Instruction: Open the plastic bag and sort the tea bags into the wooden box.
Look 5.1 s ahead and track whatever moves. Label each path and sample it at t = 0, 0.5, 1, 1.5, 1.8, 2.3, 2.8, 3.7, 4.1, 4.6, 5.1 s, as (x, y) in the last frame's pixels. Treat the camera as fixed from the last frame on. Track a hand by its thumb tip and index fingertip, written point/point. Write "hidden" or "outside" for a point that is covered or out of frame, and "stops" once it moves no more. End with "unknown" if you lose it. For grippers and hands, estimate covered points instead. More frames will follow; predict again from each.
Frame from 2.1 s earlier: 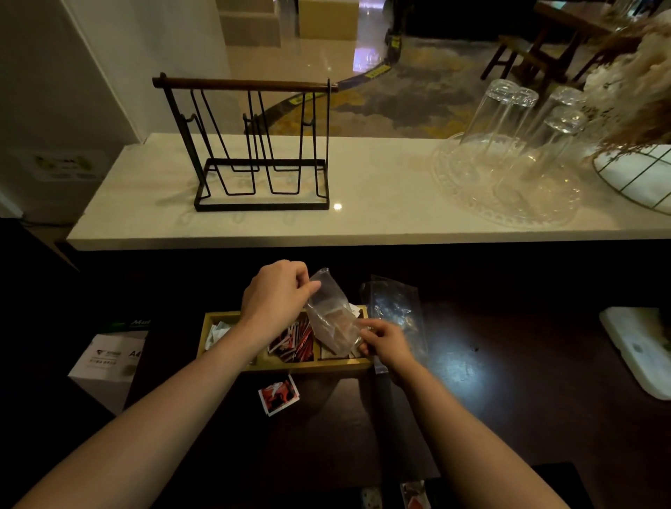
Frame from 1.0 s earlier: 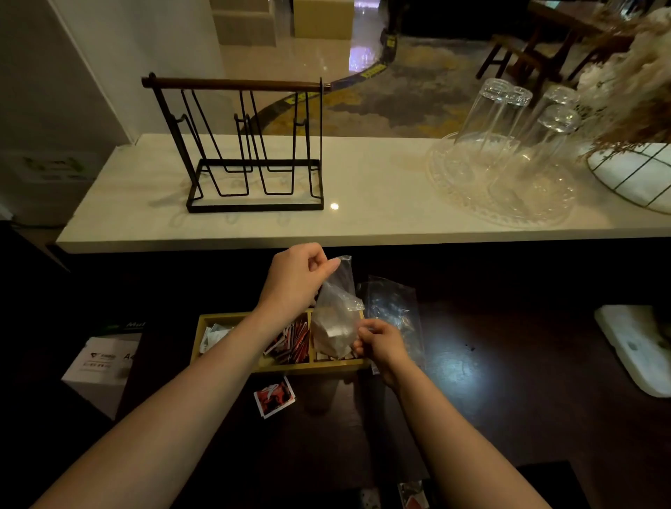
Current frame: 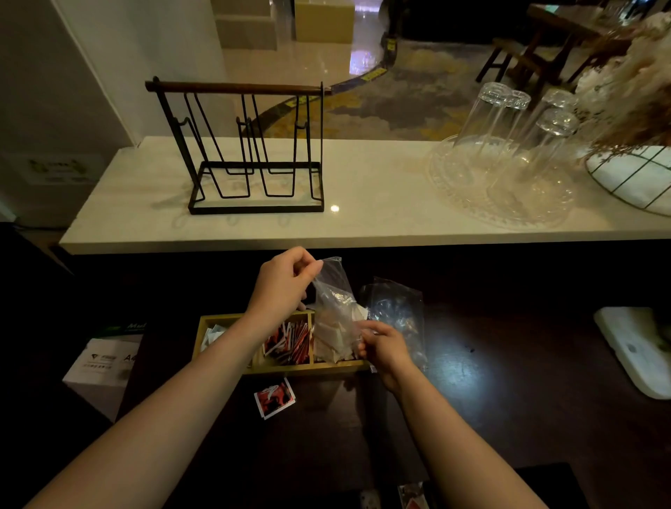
clear plastic bag: (334, 310) (338, 308) (345, 307) (360, 302) (408, 290) (402, 321) (416, 312) stops
bunch of orange and white tea bags: (333, 336) (335, 334) (335, 334) (336, 335) (336, 335) (336, 335) (335, 326) (335, 321) (335, 331) (333, 330) (345, 336)
orange and white tea bag: hidden hidden (326, 361) (328, 394) stops
left hand: (318, 258)/(317, 270) (331, 253)/(328, 264) (342, 249)/(339, 257) (307, 272)/(310, 278) (296, 326)/(297, 332) (305, 377)/(307, 359) (345, 364)/(343, 326) (337, 350)/(338, 315) (325, 353)/(326, 319) (350, 351)/(330, 315) (326, 343)/(327, 308)
right hand: (366, 335)/(352, 327) (363, 335)/(351, 324) (367, 334)/(357, 324) (404, 315)/(398, 305) (453, 323)/(452, 313) (429, 340)/(431, 338) (364, 318)/(357, 299) (344, 321)/(344, 314) (333, 331)/(323, 309) (336, 336)/(330, 314) (358, 323)/(344, 320)

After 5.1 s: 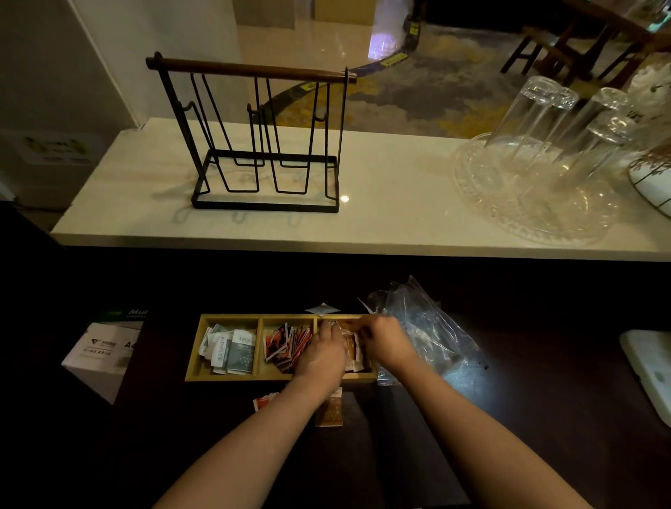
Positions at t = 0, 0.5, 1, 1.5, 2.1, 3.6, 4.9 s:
red tea bag with white edges: (266, 403) (266, 403) (266, 403) (266, 403) (280, 403) (271, 345) (272, 338)
orange and white tea bag: (323, 309) (323, 309) (323, 309) (316, 309) (326, 332) hidden hidden
orange and white tea bag: hidden hidden (347, 289) (339, 302) (328, 321) hidden hidden
left hand: (331, 352)/(334, 315) (348, 347)/(338, 314) (331, 362)/(330, 330) (341, 393)/(340, 378) (281, 418)/(280, 385) (269, 346)/(267, 337) (304, 358)/(304, 325)
right hand: (366, 333)/(352, 328) (366, 318)/(368, 312) (364, 290)/(355, 273) (315, 311)/(328, 308) (339, 320)/(335, 324) (360, 326)/(360, 315) (332, 326)/(336, 304)

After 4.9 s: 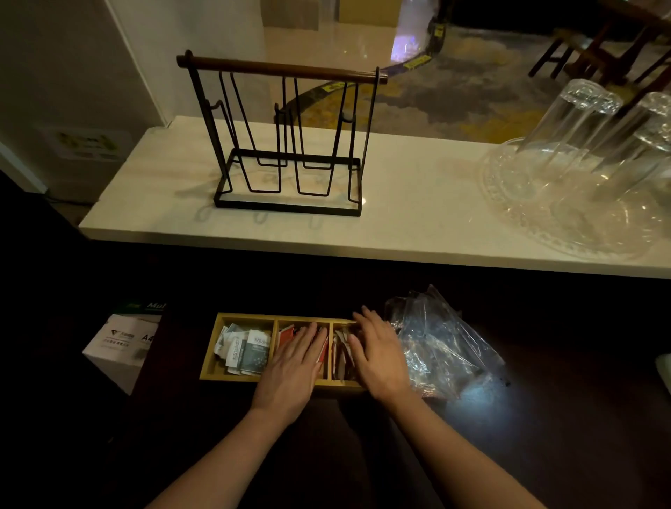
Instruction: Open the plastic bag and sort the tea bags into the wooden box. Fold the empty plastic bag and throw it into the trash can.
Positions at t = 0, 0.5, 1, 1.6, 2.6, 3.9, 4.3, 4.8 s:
clear plastic bag: (450, 338) (450, 338) (432, 337) (421, 351) (346, 344) (342, 366) (339, 400) (324, 394)
crinkled clear plastic bag: (430, 352) (430, 352) (420, 350) (415, 358) (330, 353) (323, 376) (327, 409) (319, 399)
left hand: (318, 363)/(319, 329) (326, 371)/(322, 338) (350, 379)/(357, 343) (372, 368)/(389, 340) (307, 324)/(319, 330) (315, 350)/(323, 341) (337, 371)/(343, 351) (304, 362)/(317, 348)
right hand: (349, 332)/(353, 309) (354, 330)/(350, 308) (451, 327)/(463, 344) (423, 353)/(428, 354) (370, 343)/(372, 342) (392, 277)/(396, 292) (324, 332)/(333, 323) (363, 328)/(369, 323)

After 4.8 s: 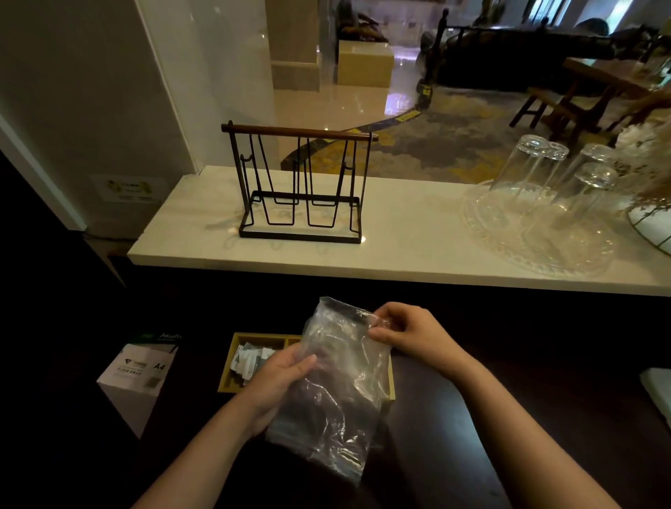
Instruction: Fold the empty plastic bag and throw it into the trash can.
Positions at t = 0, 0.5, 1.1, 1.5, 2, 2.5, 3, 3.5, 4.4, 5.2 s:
clear plastic bag: (334, 385) (336, 363) (331, 363) (336, 367) (335, 351) (337, 382) (359, 375) (375, 342) (539, 495) outside
crinkled clear plastic bag: (329, 395) (333, 372) (328, 373) (333, 376) (330, 361) (337, 386) (359, 379) (375, 344) (538, 497) outside
left hand: (316, 362)/(327, 352) (309, 346)/(322, 348) (305, 348)/(314, 342) (312, 352)/(321, 346) (311, 344)/(299, 319) (293, 340)/(318, 344) (326, 349)/(345, 358) (351, 363)/(357, 355) (506, 449)/(508, 428) (485, 462)/(496, 442)
right hand: (366, 331)/(370, 327) (360, 347)/(361, 328) (364, 353)/(363, 334) (382, 307)/(367, 319) (345, 353)/(348, 340) (378, 368)/(373, 373) (397, 362)/(389, 373) (430, 347)/(426, 327) outside outside

